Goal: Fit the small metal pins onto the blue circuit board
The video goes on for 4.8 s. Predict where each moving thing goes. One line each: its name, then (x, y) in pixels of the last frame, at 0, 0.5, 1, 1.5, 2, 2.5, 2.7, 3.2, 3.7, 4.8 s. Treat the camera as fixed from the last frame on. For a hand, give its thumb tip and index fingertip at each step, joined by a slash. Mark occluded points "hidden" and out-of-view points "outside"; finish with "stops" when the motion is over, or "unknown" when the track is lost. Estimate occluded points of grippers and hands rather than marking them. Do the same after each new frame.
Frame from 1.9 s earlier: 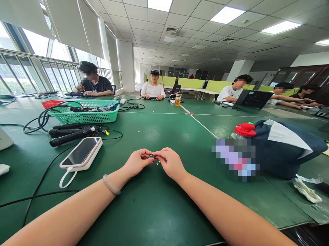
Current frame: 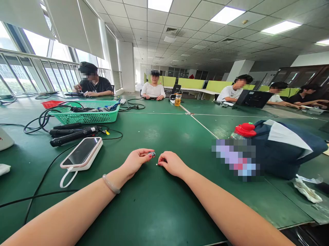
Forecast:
small metal pin: (157, 165) (157, 165) (157, 165) (157, 165) (158, 164) (157, 163) (160, 155) hidden hidden hidden
left hand: (155, 155)/(154, 151) (155, 156)/(155, 152) (155, 156)/(155, 152) (155, 157)/(155, 153) (155, 158)/(155, 153) (155, 161)/(155, 155) (156, 162)/(155, 157) (156, 164)/(156, 159) (156, 159)/(155, 155) (130, 151)/(135, 149)
right hand: (159, 163)/(160, 165) (159, 161)/(159, 165) (156, 164)/(159, 166) (165, 160)/(160, 162) (160, 161)/(160, 165) (161, 161)/(161, 164) (164, 155)/(163, 158) (158, 157)/(157, 161) (157, 157)/(155, 155) (156, 157)/(155, 160)

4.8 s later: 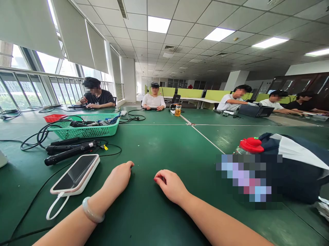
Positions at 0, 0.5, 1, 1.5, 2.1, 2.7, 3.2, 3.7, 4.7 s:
left hand: (128, 171)/(134, 167) (114, 170)/(119, 172) (113, 170)/(118, 170) (120, 167)/(120, 168) (146, 169)/(148, 169) (158, 180)/(159, 179) (150, 177)/(153, 173) (155, 186)/(159, 176) (150, 184)/(154, 174)
right hand: (157, 178)/(156, 181) (157, 179)/(156, 183) (157, 180)/(156, 184) (157, 181)/(156, 185) (154, 187)/(154, 179) (154, 187)/(157, 188) (157, 183)/(155, 183) (157, 181)/(155, 181) (164, 183)/(160, 181)

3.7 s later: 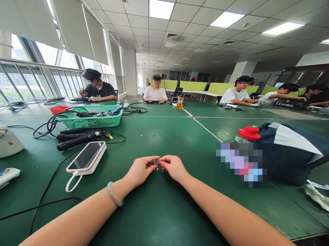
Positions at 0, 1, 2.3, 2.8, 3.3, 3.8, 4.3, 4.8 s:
left hand: (157, 167)/(161, 159) (153, 165)/(156, 158) (153, 162)/(154, 158) (155, 166)/(153, 161) (158, 171)/(156, 165) (154, 166)/(151, 162) (154, 167)/(152, 163) (156, 169)/(154, 165)
right hand: (159, 163)/(158, 163) (165, 166)/(162, 164) (166, 166)/(164, 169) (167, 161)/(164, 164) (160, 163)/(157, 166) (158, 168)/(159, 170) (161, 166)/(160, 168) (157, 163)/(157, 165)

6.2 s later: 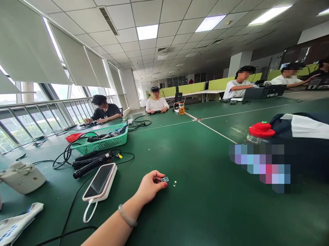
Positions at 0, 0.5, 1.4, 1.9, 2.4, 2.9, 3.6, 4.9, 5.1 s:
left hand: (169, 185)/(166, 179) (167, 183)/(164, 178) (165, 178)/(163, 175) (166, 178)/(163, 175) (166, 178)/(163, 174) (165, 176)/(161, 174) (164, 176)/(161, 173) (167, 181)/(163, 176) (170, 183)/(164, 177)

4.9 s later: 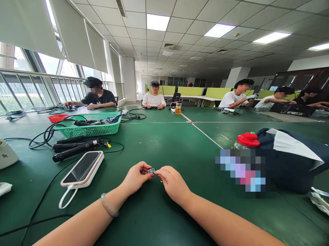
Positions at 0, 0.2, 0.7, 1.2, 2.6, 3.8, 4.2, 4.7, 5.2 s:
right hand: (161, 174)/(154, 174) (160, 173)/(155, 173) (160, 174)/(155, 174) (160, 175)/(154, 175) (162, 180)/(164, 179) (164, 178)/(160, 181) stops

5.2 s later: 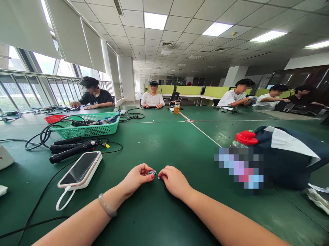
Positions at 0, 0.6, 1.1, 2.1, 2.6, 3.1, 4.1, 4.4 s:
left hand: (156, 177)/(152, 173) (156, 177)/(152, 173) (156, 177)/(152, 172) (158, 176)/(155, 171) (159, 183)/(155, 175) (160, 184)/(156, 176) (159, 179)/(161, 174) (137, 164)/(140, 160)
right hand: (163, 175)/(159, 179) (162, 177)/(161, 181) (162, 176)/(161, 180) (165, 177)/(162, 177) (165, 172)/(164, 175) (160, 174)/(158, 179) (154, 181)/(158, 180) (157, 177)/(158, 177)

